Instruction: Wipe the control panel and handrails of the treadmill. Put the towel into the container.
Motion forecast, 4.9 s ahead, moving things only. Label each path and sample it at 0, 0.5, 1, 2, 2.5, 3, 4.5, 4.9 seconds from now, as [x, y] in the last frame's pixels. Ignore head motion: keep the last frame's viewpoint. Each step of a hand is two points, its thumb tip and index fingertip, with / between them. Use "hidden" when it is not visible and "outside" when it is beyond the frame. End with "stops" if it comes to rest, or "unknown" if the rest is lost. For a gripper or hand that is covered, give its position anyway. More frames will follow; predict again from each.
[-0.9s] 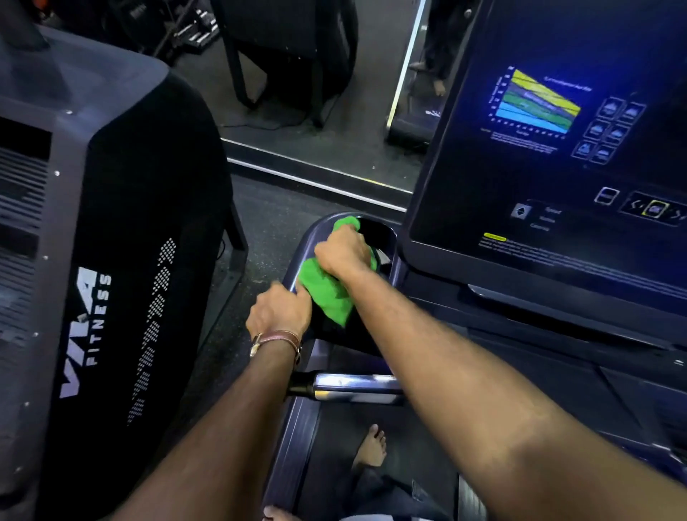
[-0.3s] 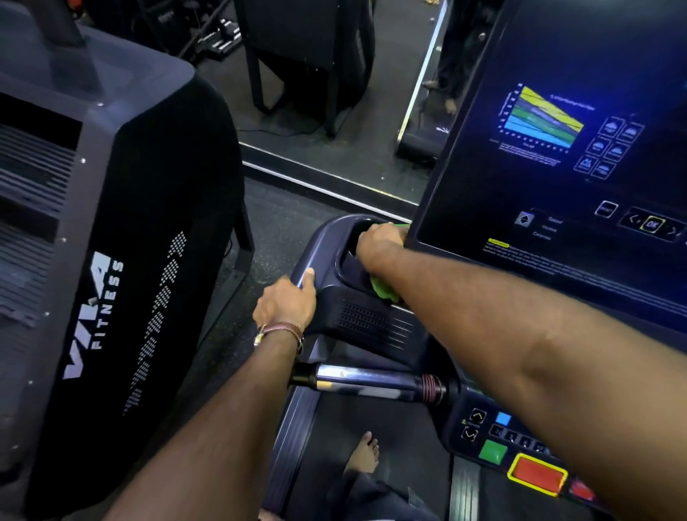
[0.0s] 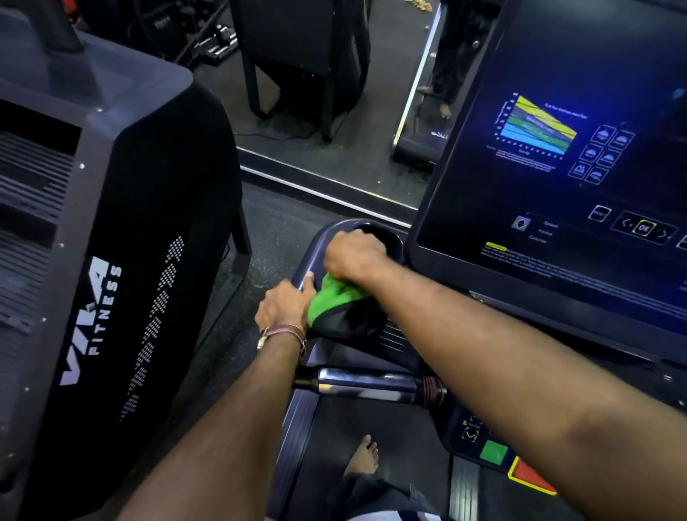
green towel with black edging: [339, 300] [328, 268] [307, 296] [270, 397] [262, 520] outside hidden hidden
left hand: [308, 275]/[291, 292] [296, 290]/[288, 296] [273, 347]/[267, 343] [241, 410]/[224, 400] outside/[192, 480] outside unknown
right hand: [341, 251]/[344, 238] [341, 294]/[310, 278] [307, 312]/[278, 294] [253, 388]/[238, 372] [276, 457]/[248, 446] outside unknown

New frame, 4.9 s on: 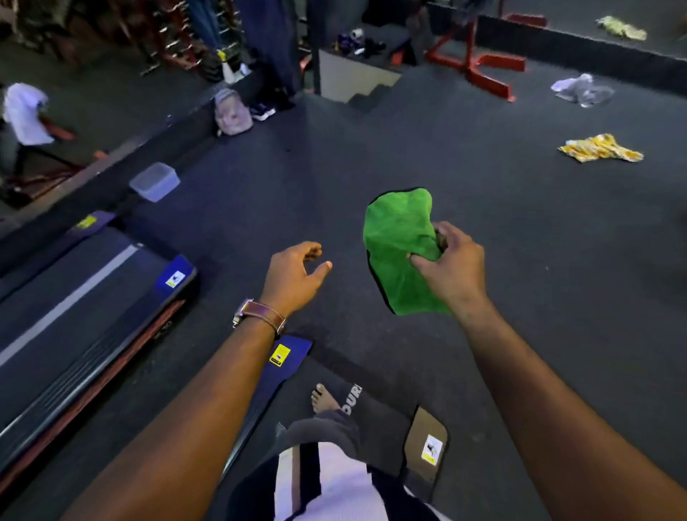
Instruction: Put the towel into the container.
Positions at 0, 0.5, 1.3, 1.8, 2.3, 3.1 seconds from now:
green towel with black edging: [403, 250] [365, 157] [283, 139] [218, 103] [164, 79] [121, 126]
left hand: [329, 263]/[322, 248] [318, 176]/[309, 168] [265, 156]/[255, 158] [211, 120]/[201, 121] [158, 87]/[150, 89] [123, 126]/[120, 130]
right hand: [413, 256]/[421, 235] [373, 156]/[375, 142] [286, 137]/[285, 130] [222, 101]/[218, 94] [165, 76]/[161, 71] [129, 123]/[122, 123]

